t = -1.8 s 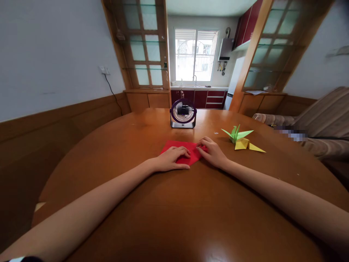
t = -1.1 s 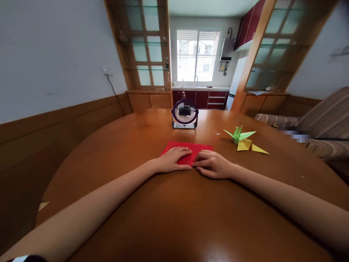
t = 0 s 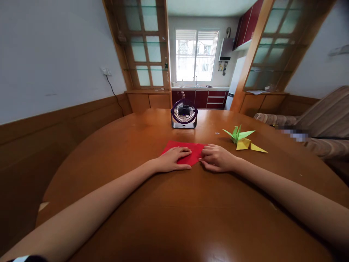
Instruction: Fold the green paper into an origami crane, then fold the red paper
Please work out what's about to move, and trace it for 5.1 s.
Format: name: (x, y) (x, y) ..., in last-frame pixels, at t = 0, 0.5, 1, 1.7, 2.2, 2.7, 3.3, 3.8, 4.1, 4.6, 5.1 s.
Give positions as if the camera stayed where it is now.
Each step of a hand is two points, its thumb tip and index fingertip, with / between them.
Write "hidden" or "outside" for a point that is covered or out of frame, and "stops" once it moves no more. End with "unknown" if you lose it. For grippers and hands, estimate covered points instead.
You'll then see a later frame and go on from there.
red folded paper: (187, 154) (187, 154) (187, 153) (186, 150) (188, 154) (189, 159) (190, 162) (191, 165) stops
left hand: (191, 169)/(193, 154) (191, 169)/(194, 154) (192, 170)/(193, 155) (184, 160)/(185, 160) (185, 160)/(184, 155) (184, 158)/(185, 154) (188, 167)/(188, 152) (182, 168)/(191, 165) (187, 169)/(195, 166) (186, 170)/(194, 167) (187, 166)/(191, 156)
right hand: (202, 163)/(206, 166) (211, 151)/(218, 157) (204, 154)/(197, 152) (203, 157)/(199, 156) (199, 159)/(192, 156) (200, 157)/(196, 157) (200, 156)/(194, 155) (200, 158)/(195, 158) stops

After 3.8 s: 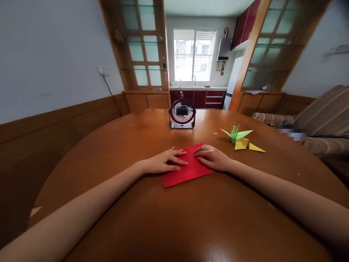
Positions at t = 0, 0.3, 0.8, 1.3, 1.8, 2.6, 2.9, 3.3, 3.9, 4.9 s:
left hand: (180, 169)/(189, 165) (185, 170)/(193, 166) (184, 170)/(192, 168) (184, 166)/(189, 156) (183, 173)/(191, 163) (184, 166)/(191, 160) (184, 166)/(190, 157) (185, 166)/(191, 157) (185, 166)/(190, 158) (184, 167)/(191, 160)
right hand: (198, 158)/(192, 158) (198, 159)/(193, 159) (198, 159)/(193, 159) (198, 159)/(193, 158) (200, 152)/(196, 151) (199, 151)/(196, 145) (198, 151)/(197, 140) (199, 155)/(198, 154) (202, 159)/(188, 154) (200, 168)/(191, 163)

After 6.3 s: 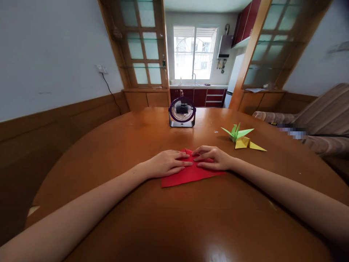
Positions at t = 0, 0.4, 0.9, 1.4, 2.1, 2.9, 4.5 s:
left hand: (182, 169)/(192, 166) (183, 169)/(193, 165) (183, 169)/(193, 165) (183, 170)/(194, 165) (183, 169)/(194, 165) (184, 168)/(194, 166) (189, 163)/(197, 160)
right hand: (200, 166)/(193, 163) (198, 163)/(190, 159) (196, 160)/(186, 154) (197, 160)/(187, 155) (207, 161)/(204, 164) (224, 160)/(218, 167) unknown

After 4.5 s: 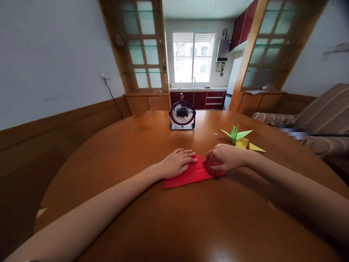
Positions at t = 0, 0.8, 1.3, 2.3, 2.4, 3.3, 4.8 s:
left hand: (190, 164)/(198, 162) (190, 169)/(195, 165) (193, 187)/(196, 163) (180, 168)/(176, 171) (178, 168)/(172, 169) (181, 168)/(172, 168) (192, 165)/(180, 156)

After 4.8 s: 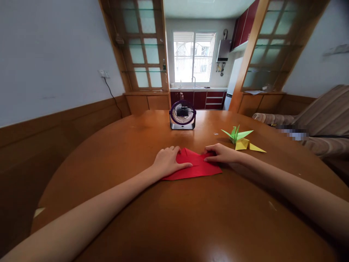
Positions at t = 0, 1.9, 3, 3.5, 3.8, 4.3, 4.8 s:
red folded paper: (189, 165) (189, 165) (190, 164) (191, 147) (191, 153) (193, 161) (191, 162)
left hand: (193, 164)/(180, 156) (173, 168)/(168, 156) (179, 166)/(176, 152) (174, 147)/(179, 148) (174, 154)/(178, 156) (185, 167)/(184, 160) (190, 169)/(192, 158)

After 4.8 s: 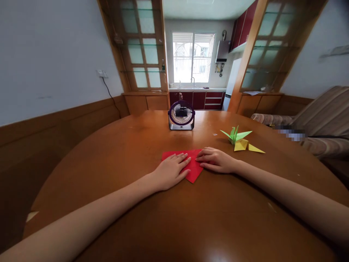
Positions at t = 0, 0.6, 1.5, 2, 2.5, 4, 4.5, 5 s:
red folded paper: (190, 163) (188, 163) (189, 161) (189, 162) (189, 163) (188, 155) (186, 157) (185, 158)
left hand: (189, 171)/(191, 159) (188, 171)/(192, 157) (206, 171)/(202, 156) (189, 167)/(189, 156) (182, 164)/(181, 158) (193, 167)/(197, 167) (200, 174)/(195, 168) (200, 171)/(195, 170)
right hand: (202, 166)/(195, 163) (206, 158)/(205, 162) (209, 158)/(210, 163) (210, 156)/(213, 162) (210, 155)/(215, 163) (209, 171)/(200, 164) (208, 169)/(201, 166) (207, 168)/(202, 166)

